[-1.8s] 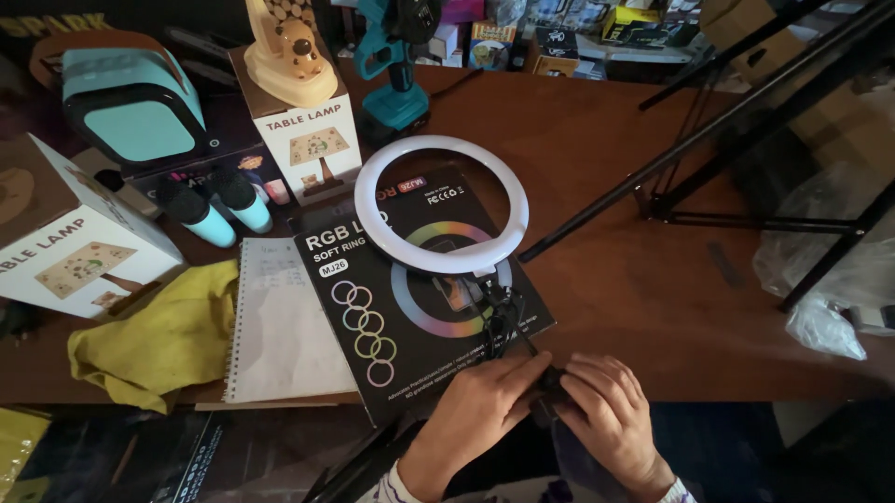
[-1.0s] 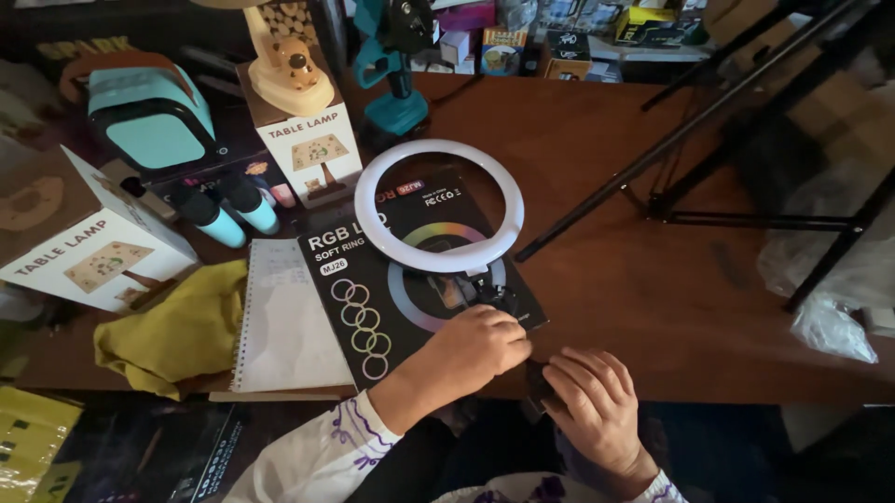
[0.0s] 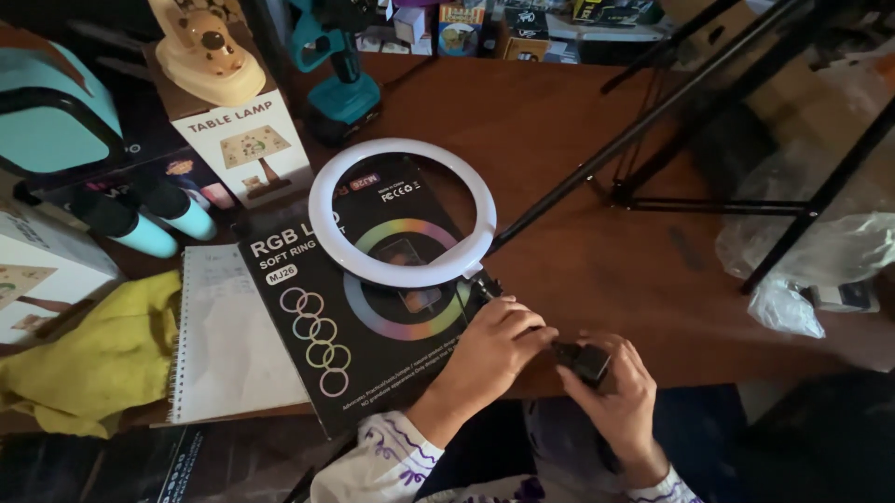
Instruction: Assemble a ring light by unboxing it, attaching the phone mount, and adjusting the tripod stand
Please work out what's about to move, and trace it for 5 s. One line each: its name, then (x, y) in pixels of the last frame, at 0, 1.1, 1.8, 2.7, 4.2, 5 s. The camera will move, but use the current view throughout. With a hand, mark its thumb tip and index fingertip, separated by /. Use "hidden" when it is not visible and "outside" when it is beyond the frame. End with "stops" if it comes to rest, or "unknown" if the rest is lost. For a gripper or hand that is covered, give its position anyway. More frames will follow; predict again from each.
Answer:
black phone holder clamp: (585, 363) (592, 359) (601, 389) (609, 390) (590, 371) (579, 369)
left hand: (540, 339)/(554, 330) (539, 335)/(552, 324) (600, 414)/(612, 376) (589, 415)/(614, 380) (538, 332)/(537, 347) (543, 335)/(538, 349)
right hand: (563, 365)/(586, 343) (577, 345)/(563, 343) (605, 391)/(587, 375) (594, 402)/(585, 395) (572, 377)/(593, 348) (563, 376)/(588, 352)

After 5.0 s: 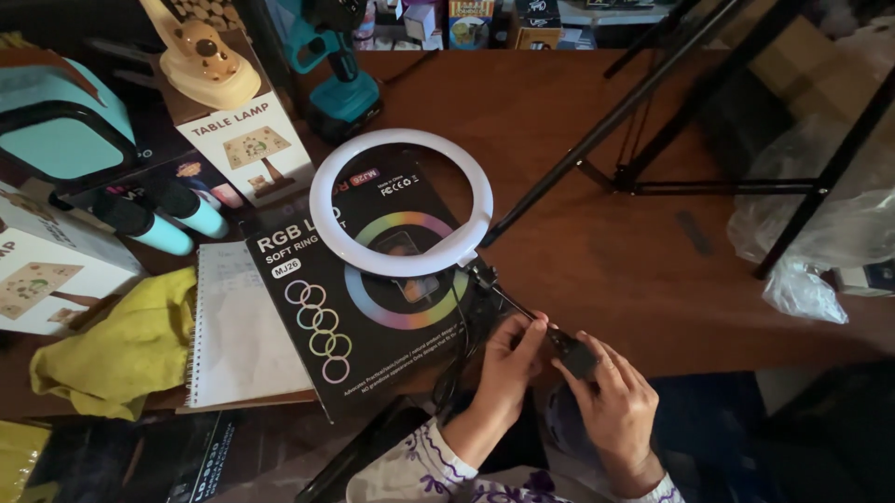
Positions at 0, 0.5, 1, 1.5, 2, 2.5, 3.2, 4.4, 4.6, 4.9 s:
black phone holder clamp: (575, 355) (578, 354) (593, 351) (606, 365) (602, 362) (583, 352) (591, 377) (580, 370) (578, 376) (579, 388)
small black locking nut: hidden hidden hidden (538, 378) (547, 368) (545, 359) (570, 372) (562, 377) stops
left hand: (540, 322)/(535, 336) (544, 325)/(539, 338) (529, 323)/(532, 340) (533, 363)/(541, 357) (558, 379)/(551, 363) (551, 374)/(542, 344) (585, 391)/(577, 359) (562, 382)/(561, 369) (569, 398)/(575, 367) (570, 392)/(564, 367)
right hand: (559, 362)/(583, 338) (558, 361)/(583, 350) (592, 356)/(583, 349) (582, 372)/(601, 344) (581, 372)/(609, 348) (567, 361)/(594, 346) (577, 387)/(612, 374) (579, 405)/(580, 403) (574, 393)/(583, 387) (562, 404)/(587, 380)

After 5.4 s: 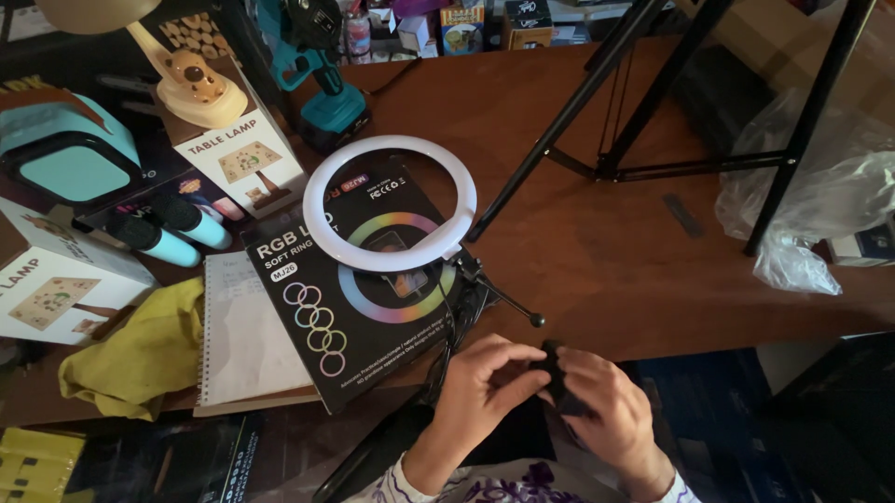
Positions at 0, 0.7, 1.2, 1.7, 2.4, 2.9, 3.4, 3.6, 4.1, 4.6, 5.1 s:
black phone holder clamp: (559, 377) (569, 379) (568, 361) (565, 364) (574, 391) (573, 375) (562, 374) stops
left hand: (547, 376)/(542, 356) (540, 383)/(546, 349) (547, 381)/(545, 364) (544, 360)/(526, 387) (546, 397)/(558, 361) (553, 410)/(561, 355) (549, 395)/(554, 356) (538, 391)/(559, 362) (546, 403)/(560, 354) (549, 393)/(543, 338) (547, 390)/(535, 337)
right hand: (555, 393)/(570, 379) (549, 390)/(579, 375) (565, 394)/(565, 397) (556, 397)/(556, 406) (544, 398)/(571, 369) (563, 393)/(578, 348) (556, 392)/(571, 352) (563, 391)/(572, 349) (565, 386)/(573, 345) (562, 387)/(566, 345) (565, 384)/(561, 345)

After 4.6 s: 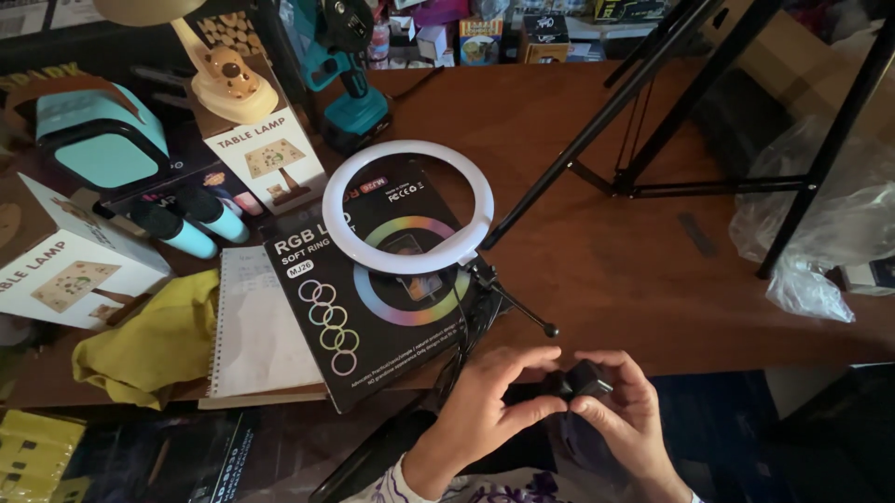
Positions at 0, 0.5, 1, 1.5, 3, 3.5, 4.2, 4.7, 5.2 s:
black phone holder clamp: (580, 383) (578, 384) (576, 386) (559, 384) (466, 298) (464, 295) (449, 294) (412, 296) (401, 301)
left hand: (564, 406)/(560, 350) (562, 403)/(553, 349) (561, 409)/(555, 344) (564, 404)/(549, 345) (449, 323)/(454, 304) (455, 319)/(460, 303) (453, 327)/(442, 298) (412, 327)/(398, 299) (403, 329)/(391, 303)

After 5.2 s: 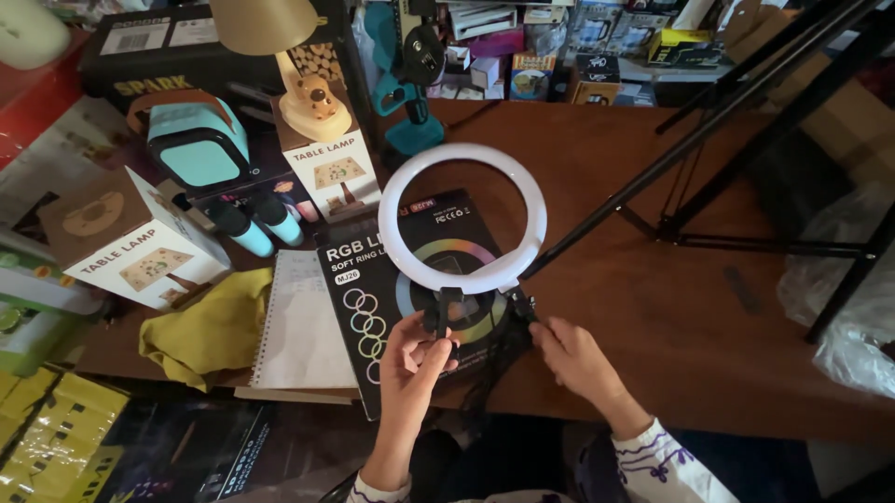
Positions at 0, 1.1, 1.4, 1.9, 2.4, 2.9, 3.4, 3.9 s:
white ring light: (463, 218) (531, 58) outside (643, 9) outside outside hidden hidden
black tripod stand: (766, 133) (766, 133) (766, 133) (766, 133) (766, 133) outside outside outside
left hand: (443, 344)/(434, 317) (482, 332)/(454, 291) (630, 336)/(606, 280) (819, 347)/(800, 307) (878, 263)/(859, 207) (743, 5)/outside unknown
right hand: (534, 327)/(551, 350) (604, 321)/(610, 347) (661, 321)/(657, 340) (728, 359)/(737, 381) outside outside outside outside

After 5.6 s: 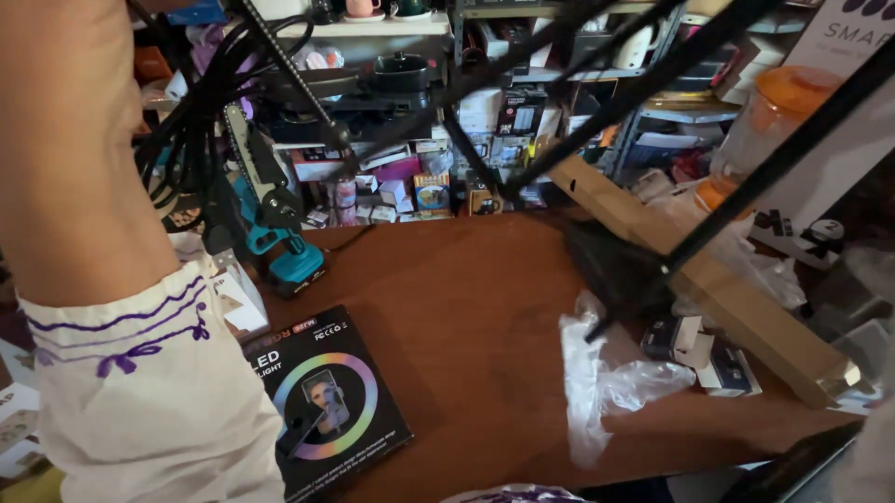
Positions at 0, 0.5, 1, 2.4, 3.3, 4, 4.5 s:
black tripod stand: hidden hidden (521, 75) (584, 100) (574, 73) (554, 83) (548, 87)

